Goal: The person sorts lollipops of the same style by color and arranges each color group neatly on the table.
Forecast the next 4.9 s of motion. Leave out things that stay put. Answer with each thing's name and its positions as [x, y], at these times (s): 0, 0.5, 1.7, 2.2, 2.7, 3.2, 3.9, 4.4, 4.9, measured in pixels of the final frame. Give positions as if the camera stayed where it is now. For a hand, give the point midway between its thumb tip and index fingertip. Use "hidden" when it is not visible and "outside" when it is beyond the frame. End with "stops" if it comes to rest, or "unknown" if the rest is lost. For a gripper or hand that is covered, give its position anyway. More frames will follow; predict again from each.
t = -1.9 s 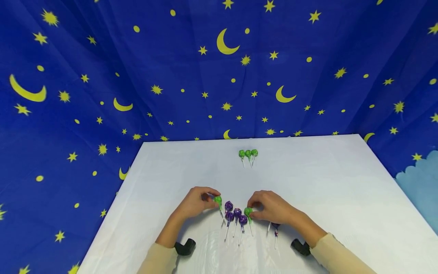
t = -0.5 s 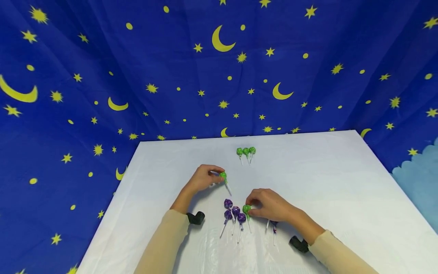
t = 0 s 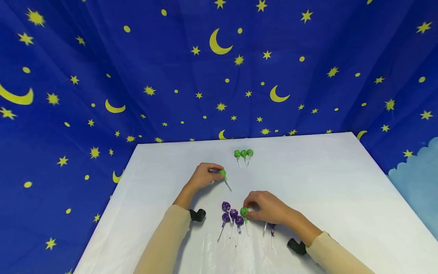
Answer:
green lollipop: [223, 174] [226, 168] [230, 160] [231, 157] stops
left hand: [222, 173] [225, 168] [229, 159] [231, 156] [229, 154] [224, 162] [220, 183] [218, 203] [220, 209]

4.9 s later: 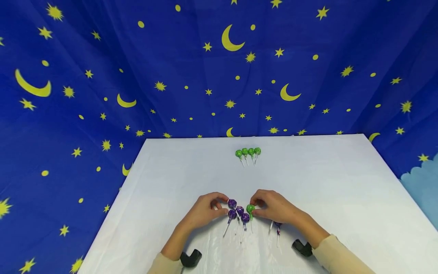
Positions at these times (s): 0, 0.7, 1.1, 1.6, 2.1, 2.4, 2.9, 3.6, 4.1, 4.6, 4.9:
green lollipop: [250, 209] [251, 208] [251, 208] [251, 206] [253, 199] [256, 192] [261, 180] [265, 167] [267, 159] [266, 156] [265, 155]
right hand: [249, 210] [249, 210] [250, 209] [250, 207] [254, 200] [256, 194] [261, 181] [266, 167] [268, 159] [266, 157] [266, 155]

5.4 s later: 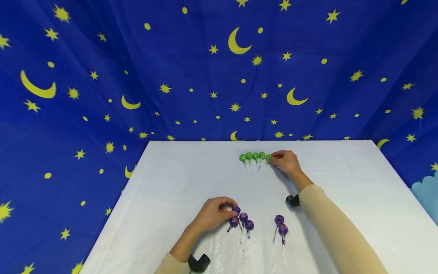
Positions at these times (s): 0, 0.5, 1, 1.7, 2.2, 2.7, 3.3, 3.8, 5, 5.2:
right hand: [269, 158] [270, 159] [272, 162] [269, 167] [268, 181] [271, 196] [275, 212] [277, 217] stops

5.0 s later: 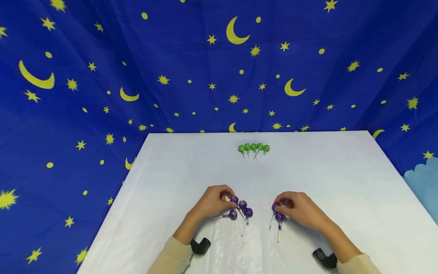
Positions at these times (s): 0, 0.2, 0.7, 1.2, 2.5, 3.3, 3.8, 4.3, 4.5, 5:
purple lollipop: [234, 200] [234, 198] [237, 193] [242, 187] [254, 166] [254, 163] stops
left hand: [234, 202] [233, 200] [235, 194] [242, 188] [254, 168] [253, 163] [252, 161] [250, 160] [247, 160] [252, 160]

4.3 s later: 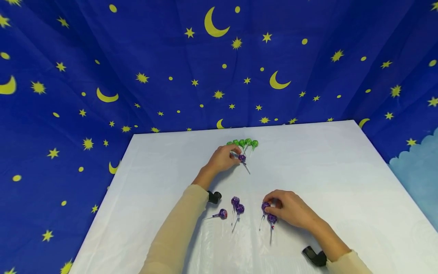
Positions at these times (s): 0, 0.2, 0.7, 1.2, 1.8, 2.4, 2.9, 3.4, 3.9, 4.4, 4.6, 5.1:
left hand: [238, 157] [235, 157] [240, 157] [242, 157] [243, 157] [239, 156] [238, 162] [229, 174] [225, 185] [224, 201] [224, 206] [225, 214]

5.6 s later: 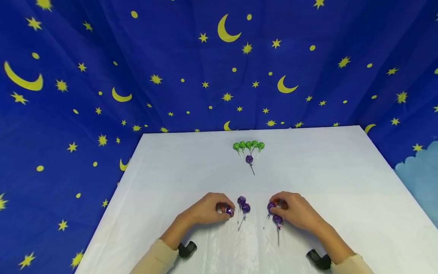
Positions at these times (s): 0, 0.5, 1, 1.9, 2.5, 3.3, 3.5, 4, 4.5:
purple lollipop: [272, 206] [271, 206] [272, 195] [267, 175] [263, 168] [260, 163] [258, 162] stops
right hand: [268, 207] [269, 206] [270, 194] [265, 174] [261, 166] [258, 162] [257, 161] stops

